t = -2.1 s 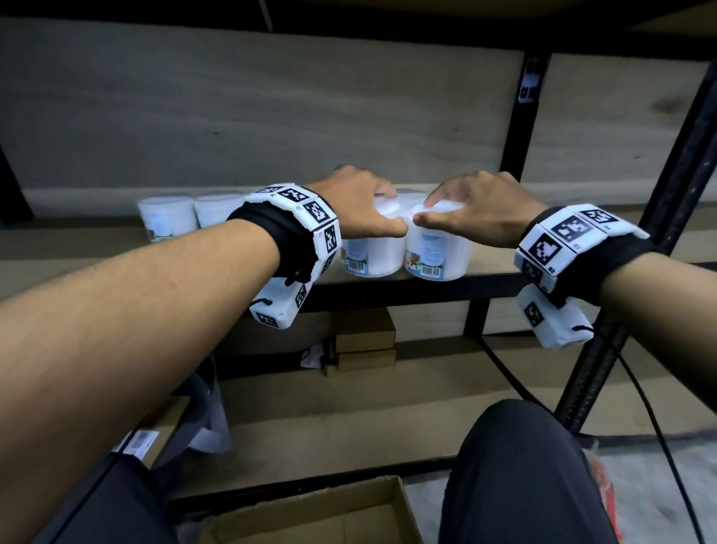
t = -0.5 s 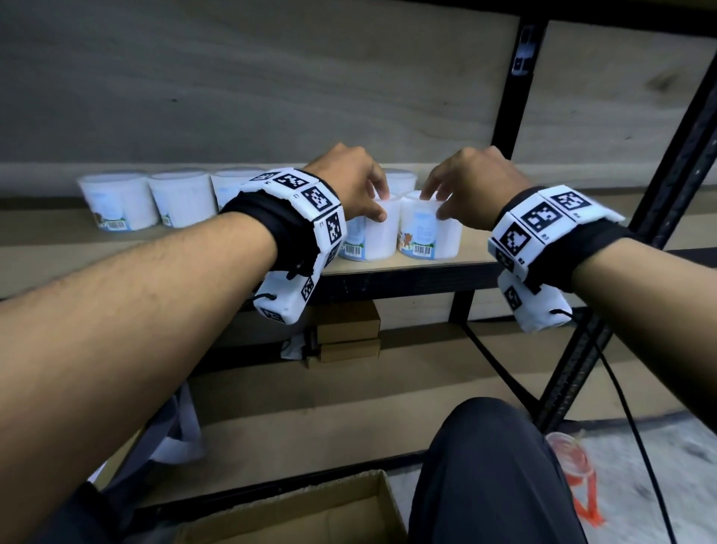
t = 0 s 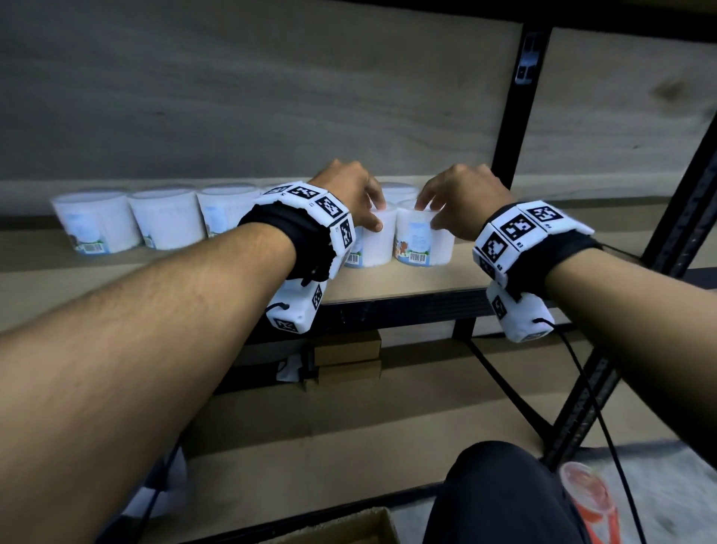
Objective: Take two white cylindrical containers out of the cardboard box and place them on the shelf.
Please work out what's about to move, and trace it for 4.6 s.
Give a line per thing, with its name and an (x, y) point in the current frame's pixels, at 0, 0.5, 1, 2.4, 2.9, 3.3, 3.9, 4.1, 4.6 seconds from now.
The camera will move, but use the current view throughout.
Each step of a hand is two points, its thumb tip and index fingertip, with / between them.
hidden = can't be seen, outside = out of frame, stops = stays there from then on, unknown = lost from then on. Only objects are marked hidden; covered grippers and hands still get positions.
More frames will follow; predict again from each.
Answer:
white cotton bud container: (371, 237) (372, 233) (372, 232) (363, 254) stops
white cotton bud container: (425, 236) (421, 231) (418, 230) (426, 287) stops
left hand: (382, 224)/(381, 203) (379, 220)/(380, 201) (378, 218)/(378, 200) (321, 508)/(323, 453) outside outside outside outside outside
right hand: (438, 224)/(418, 212) (436, 219)/(416, 207) (435, 217)/(414, 204) (354, 479)/(375, 433) outside outside outside outside outside

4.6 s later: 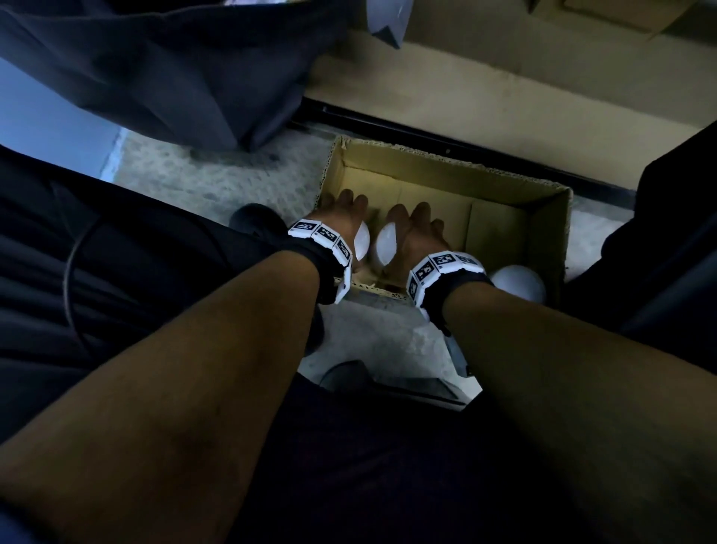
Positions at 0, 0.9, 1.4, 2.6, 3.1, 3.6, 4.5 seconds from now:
white cotton bud container: (354, 240) (390, 166) hidden hidden hidden hidden hidden
white cotton bud container: (392, 245) (473, 186) hidden hidden hidden hidden hidden
left hand: (351, 262)/(357, 213) (412, 170)/(414, 78) unknown
right hand: (388, 268)/(399, 220) (432, 179)/(463, 96) unknown

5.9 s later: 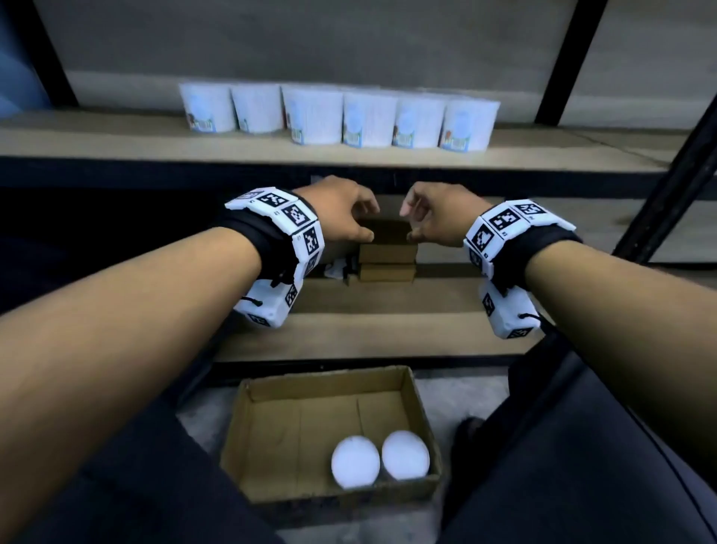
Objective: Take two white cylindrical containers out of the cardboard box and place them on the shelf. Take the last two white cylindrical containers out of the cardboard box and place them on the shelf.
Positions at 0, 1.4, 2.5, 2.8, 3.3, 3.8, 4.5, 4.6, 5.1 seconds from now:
white cotton bud container: (355, 462) (363, 450) (351, 439) (343, 430) (298, 394) (215, 300) (149, 118) (155, 111) (180, 121)
white cotton bud container: (404, 455) (393, 447) (382, 436) (372, 425) (335, 391) (275, 306) (233, 127) (235, 121) (247, 118)
left hand: (374, 235)/(375, 212) (383, 471)/(369, 439) (362, 467)/(354, 429) (354, 461)/(344, 421) (310, 404)/(305, 360) (247, 300)/(240, 253) (194, 103)/(190, 81) (201, 100)/(194, 77) (205, 111)/(205, 93)
right hand: (409, 238)/(405, 219) (384, 474)/(398, 429) (381, 466)/(390, 419) (370, 452)/(379, 404) (332, 399)/(340, 357) (264, 296)/(274, 273) (215, 103)/(240, 98) (221, 101)/(242, 96) (223, 102)/(248, 98)

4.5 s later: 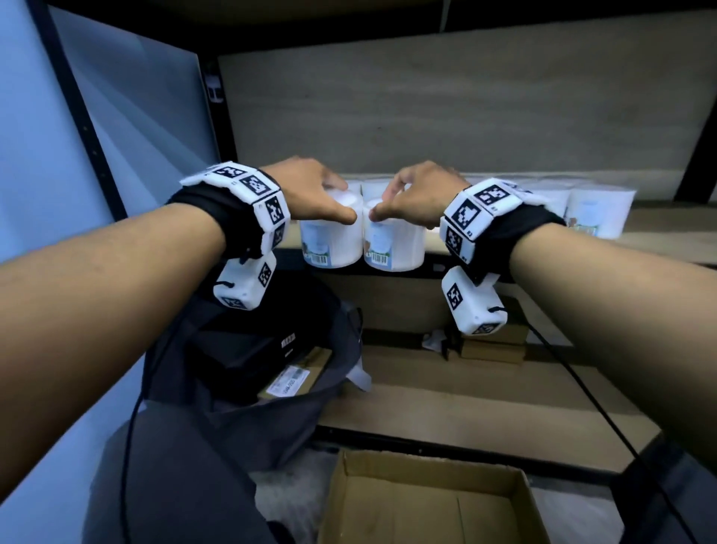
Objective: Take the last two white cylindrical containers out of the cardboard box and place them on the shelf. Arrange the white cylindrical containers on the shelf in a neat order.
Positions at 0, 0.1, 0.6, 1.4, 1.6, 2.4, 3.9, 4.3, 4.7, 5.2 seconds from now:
white cotton bud container: (332, 231) (334, 224) (340, 222) (337, 226) (336, 222) (338, 213) (370, 178) stops
white cotton bud container: (393, 237) (393, 232) (395, 227) (392, 227) (389, 223) (384, 213) hidden (390, 196) stops
left hand: (359, 215)/(348, 192) (362, 211)/(351, 188) (354, 212)/(353, 196) (340, 213)/(355, 193) (338, 211)/(351, 190) (341, 204)/(351, 185) (496, 178)/(492, 163) (562, 199)/(563, 177) (557, 203)/(564, 188) (561, 203)/(561, 187)
right hand: (370, 212)/(386, 204) (373, 208)/(387, 202) (371, 206)/(388, 200) (400, 205)/(375, 195) (393, 205)/(370, 192) (383, 203)/(369, 189) (547, 158)/(518, 160) (579, 194)/(573, 177) (568, 194)/(572, 184) (574, 197)/(577, 187)

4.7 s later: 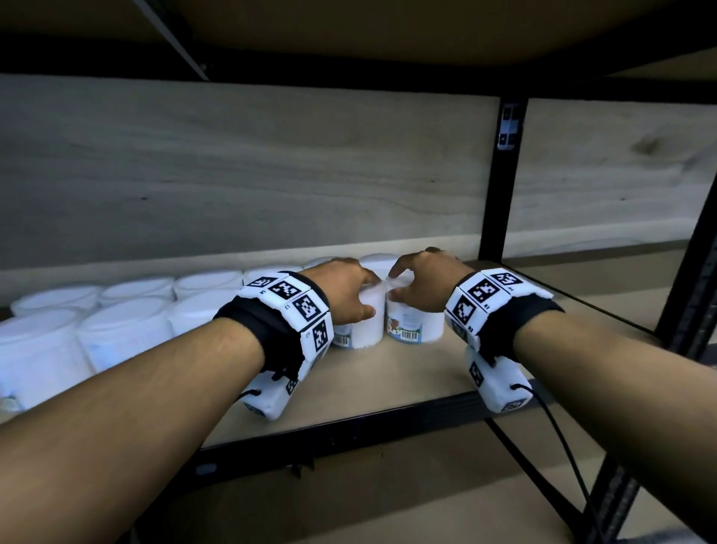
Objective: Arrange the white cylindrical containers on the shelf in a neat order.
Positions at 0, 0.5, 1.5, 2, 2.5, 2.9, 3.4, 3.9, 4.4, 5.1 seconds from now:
white cotton bud container: (360, 319) (357, 318) (371, 355) (373, 364) (372, 358) (372, 359) (368, 362) (368, 358) (368, 359) (376, 362)
white cotton bud container: (414, 314) (416, 314) (448, 350) (458, 361) (457, 354) (454, 355) (455, 358) (453, 358) (452, 359) (459, 360)
left hand: (374, 310)/(380, 283) (377, 309)/(377, 281) (399, 340)/(394, 304) (402, 357)/(401, 304) (373, 363)/(403, 301) (394, 361)/(391, 319) (425, 347)/(370, 314) (385, 345)/(398, 309) (422, 338)/(364, 316) (429, 331)/(369, 311)
right hand: (384, 294)/(388, 275) (391, 298)/(393, 280) (414, 326)/(414, 306) (417, 330)/(417, 303) (422, 324)/(440, 296) (446, 332)/(431, 310) (428, 333)/(409, 303) (433, 333)/(433, 314) (442, 337)/(423, 317) (454, 336)/(429, 318)

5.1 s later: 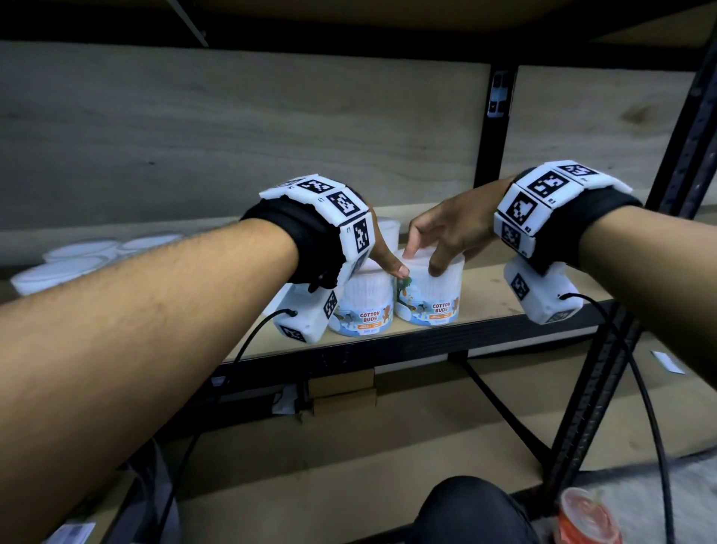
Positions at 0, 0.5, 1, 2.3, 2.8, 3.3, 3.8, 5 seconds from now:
white cotton bud container: (429, 289) (425, 289) (407, 303) stops
white cotton bud container: (301, 294) (301, 294) (301, 294) (204, 284) (188, 299) (165, 323) (164, 324) (157, 321)
white cotton bud container: hidden hidden (282, 282) (279, 285) (272, 296) (263, 312) (267, 311) (270, 306)
left hand: (408, 271)/(357, 255) (403, 254)/(346, 257) (262, 253)/(247, 233) (242, 271)/(250, 238) (233, 279)/(240, 246) (219, 297)/(230, 259) (221, 295)/(226, 249) (174, 304)/(229, 257)
right hand: (429, 275)/(409, 262) (423, 263)/(409, 261) (322, 223)/(333, 216) (249, 267)/(270, 253) (243, 279)/(259, 261) (234, 292)/(245, 270) (229, 274)/(274, 244) (229, 293)/(265, 265)

